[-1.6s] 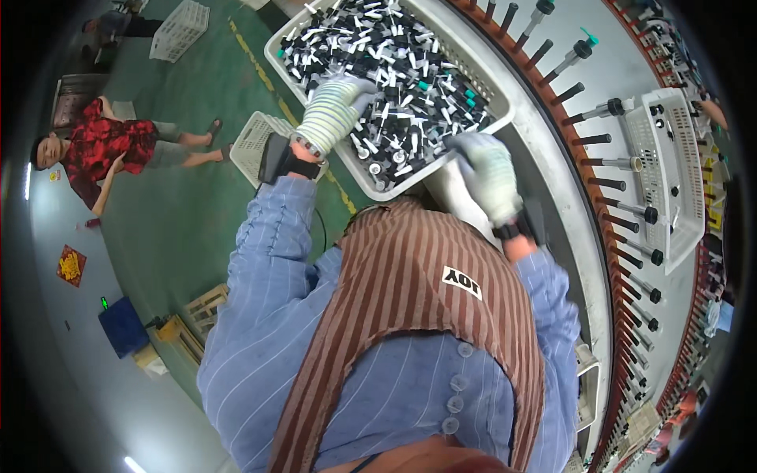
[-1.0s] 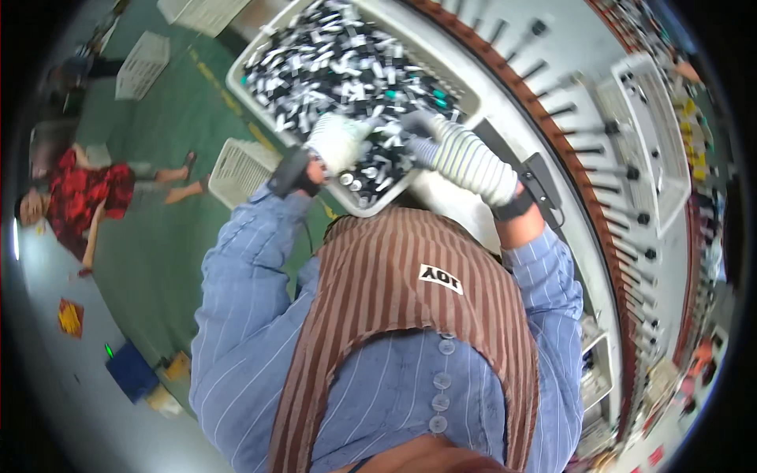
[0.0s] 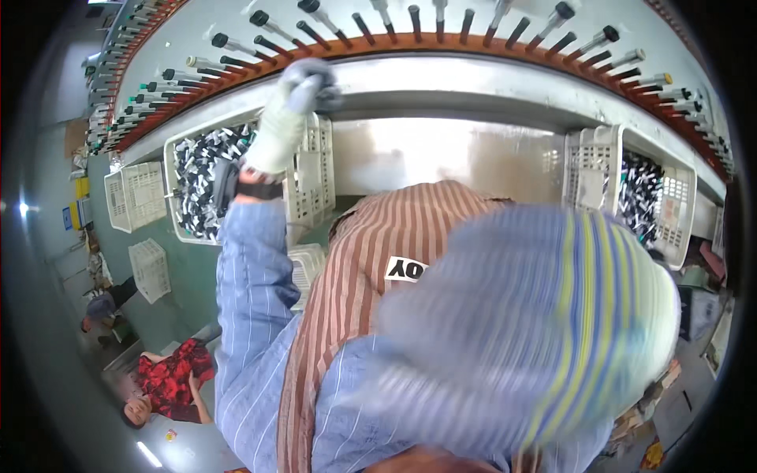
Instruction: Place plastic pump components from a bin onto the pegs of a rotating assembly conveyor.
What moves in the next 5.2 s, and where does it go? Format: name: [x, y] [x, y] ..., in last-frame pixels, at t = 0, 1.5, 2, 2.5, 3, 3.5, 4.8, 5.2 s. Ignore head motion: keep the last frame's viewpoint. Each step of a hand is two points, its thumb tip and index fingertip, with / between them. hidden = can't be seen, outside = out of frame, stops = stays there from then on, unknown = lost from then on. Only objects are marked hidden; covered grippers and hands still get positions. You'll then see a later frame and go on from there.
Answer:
left hand: [319, 85]/[330, 79] [421, 45]/[408, 36] [291, 181]/[287, 176] [301, 160]/[297, 158] [278, 170]/[279, 161] [444, 27]/[453, 36] [453, 85]/[447, 77] [337, 177]/[336, 167]
right hand: [469, 244]/[444, 237] [586, 26]/[584, 27] [476, 34]/[482, 21] [343, 172]/[335, 172] [315, 155]/[320, 142] [505, 124]/[499, 135] [602, 30]/[606, 29] [566, 15]/[569, 15]

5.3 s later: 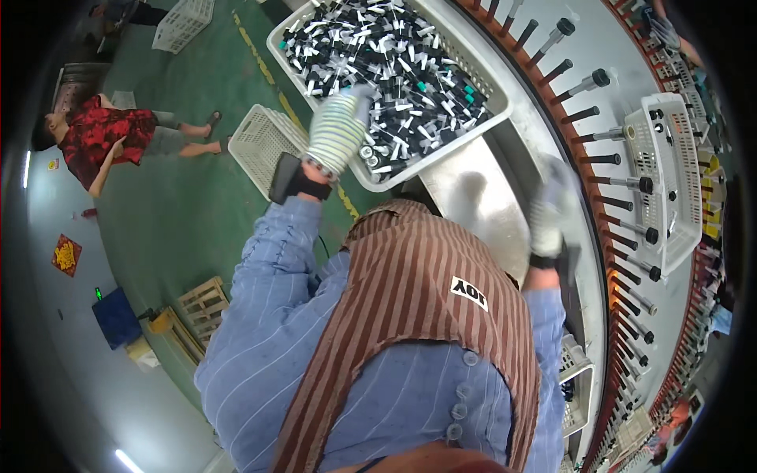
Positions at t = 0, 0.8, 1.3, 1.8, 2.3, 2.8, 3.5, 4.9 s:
left hand: [367, 101]/[373, 96] [383, 136]/[393, 129] [553, 202]/[557, 185] [655, 300]/[638, 296] [658, 259]/[642, 255] [605, 191]/[615, 187] [379, 116]/[378, 103] [625, 286]/[610, 289]
right hand: [554, 183]/[555, 177] [439, 123]/[447, 112] [552, 183]/[540, 175] [583, 326]/[582, 321] [592, 371]/[591, 362] [624, 335]/[630, 335] [577, 223]/[583, 212] [554, 338]/[536, 337]

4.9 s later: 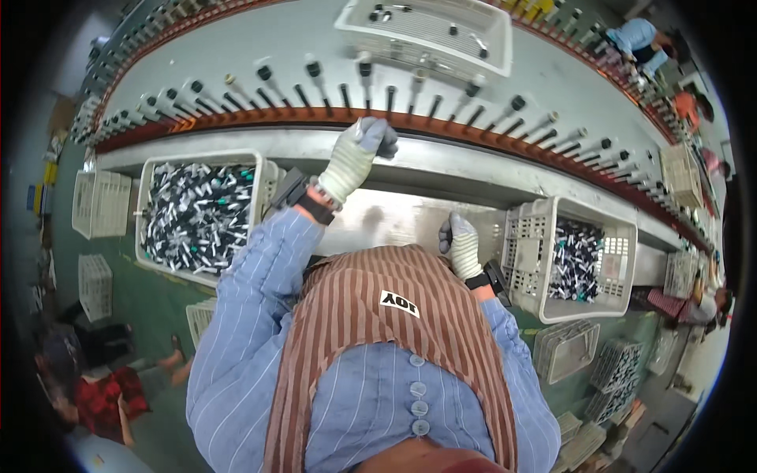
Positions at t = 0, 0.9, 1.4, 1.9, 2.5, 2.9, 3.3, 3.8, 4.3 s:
black and white pump component: [445, 240] [513, 214] [576, 121] hidden hidden hidden hidden hidden hidden
left hand: [380, 123]/[388, 140] [475, 73]/[474, 84] [401, 95]/[387, 67] [242, 211]/[245, 201] [170, 232]/[170, 230] [192, 219]/[183, 209] [187, 207]/[181, 204] [201, 210]/[200, 202] [179, 202]/[184, 193]
right hand: [454, 211]/[443, 229] [533, 198]/[516, 208] [592, 118]/[582, 118] [553, 146]/[550, 128] [526, 181]/[524, 167] [492, 203]/[493, 195] [398, 231]/[404, 231] [232, 206]/[225, 209] [223, 192]/[221, 190]

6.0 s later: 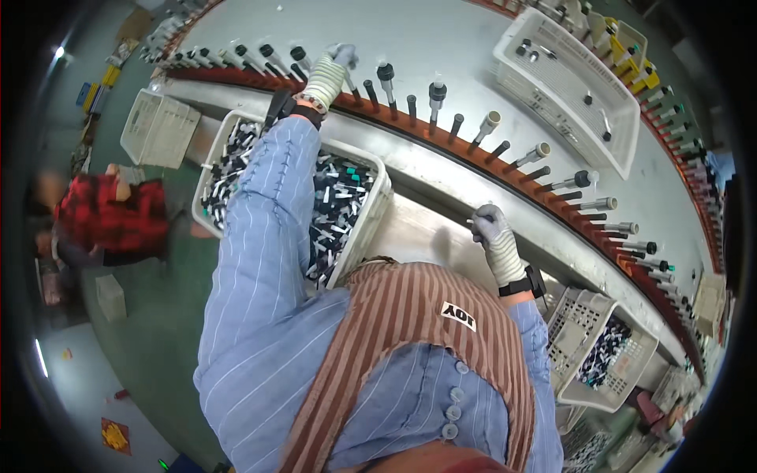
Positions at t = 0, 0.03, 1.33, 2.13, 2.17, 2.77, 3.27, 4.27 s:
black and white pump component: [478, 221] [483, 222] [529, 134] [615, 199] stops
pump component with green nozzle: hidden hidden hidden [392, 188] [392, 189] outside hidden hidden
left hand: [363, 56]/[356, 59] [362, 56]/[351, 52] [293, 183]/[296, 174] [389, 197]/[387, 183] [392, 197]/[390, 183] outside outside [492, 325]/[488, 301]
right hand: [484, 221]/[481, 222] [483, 225]/[482, 221] [537, 110]/[527, 125] [570, 272]/[570, 258] [570, 277]/[570, 263] [575, 289]/[571, 278] [592, 295]/[585, 284] [579, 333]/[571, 322]

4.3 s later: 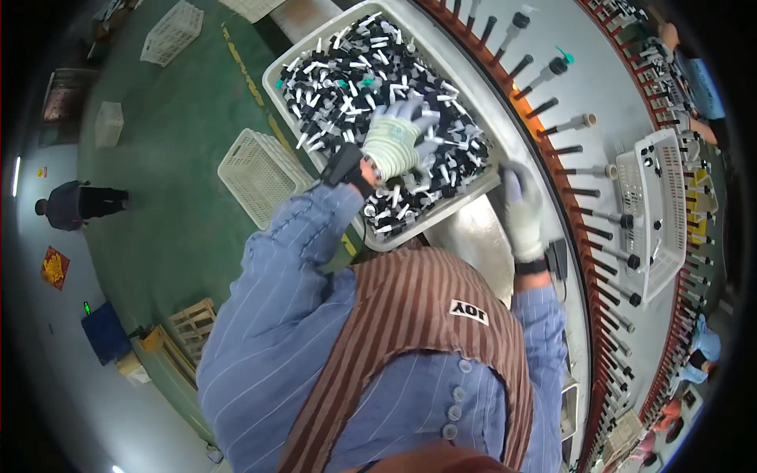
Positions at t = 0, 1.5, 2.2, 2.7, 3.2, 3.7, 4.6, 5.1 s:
white plastic bin full of pump components: [384, 124] [384, 124] [384, 124] [436, 189] [433, 187] [438, 170] [429, 173] [429, 173]
black and white pump component: hidden [501, 220] [570, 254] [489, 153] outside outside hidden hidden
black and white pump component: hidden [545, 301] [540, 309] hidden hidden hidden [534, 35] hidden
left hand: [434, 144]/[435, 117] [496, 237]/[498, 217] [576, 251]/[573, 240] [502, 115]/[496, 123] outside outside [405, 53]/[416, 53] [449, 111]/[459, 95]
right hand: [510, 176]/[503, 165] [553, 297]/[550, 282] [558, 302]/[554, 286] [505, 251]/[507, 245] [545, 255]/[537, 253] [536, 245]/[522, 243] [543, 18]/[537, 36] [480, 127]/[486, 124]

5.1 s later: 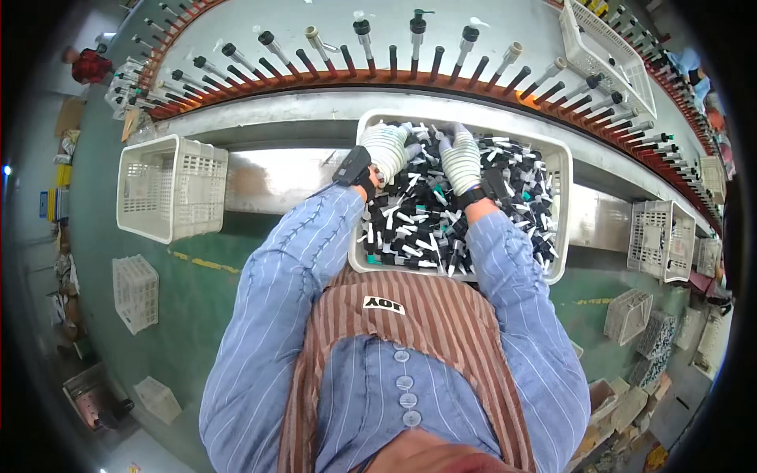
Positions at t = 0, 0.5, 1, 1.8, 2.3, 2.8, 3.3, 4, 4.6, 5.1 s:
white plastic bin full of pump components: [461, 199] [461, 199] [461, 199] [461, 199] [461, 199] [461, 199] [464, 202] [481, 205] [474, 206] [474, 206]
black and white pump component: hidden [418, 111] [417, 22] [334, 46] hidden hidden hidden hidden hidden hidden
black and white pump component: hidden [460, 148] [470, 174] [514, 34] [410, 34] [410, 34] [410, 34] hidden hidden hidden
black and white pump component: hidden hidden hidden hidden hidden hidden hidden [492, 48] [417, 50] hidden
black and white pump component: hidden hidden hidden hidden hidden [499, 159] [539, 177] [563, 196] [586, 93] hidden
left hand: [419, 147]/[410, 129] [414, 95]/[424, 96] [413, 4]/[421, 26] [326, 31]/[331, 48] [330, 88]/[322, 75] [467, 159]/[476, 145] [459, 159]/[459, 153] [491, 46]/[489, 47] [416, 36]/[416, 54] [417, 51]/[403, 37]
right hand: [445, 135]/[446, 129] [461, 144]/[456, 144] [480, 169]/[467, 175] [525, 46]/[518, 59] [484, 119]/[486, 112] [495, 162]/[500, 156] [541, 169]/[535, 164] [572, 183]/[561, 180] [596, 83]/[585, 90] [590, 115]/[586, 110]

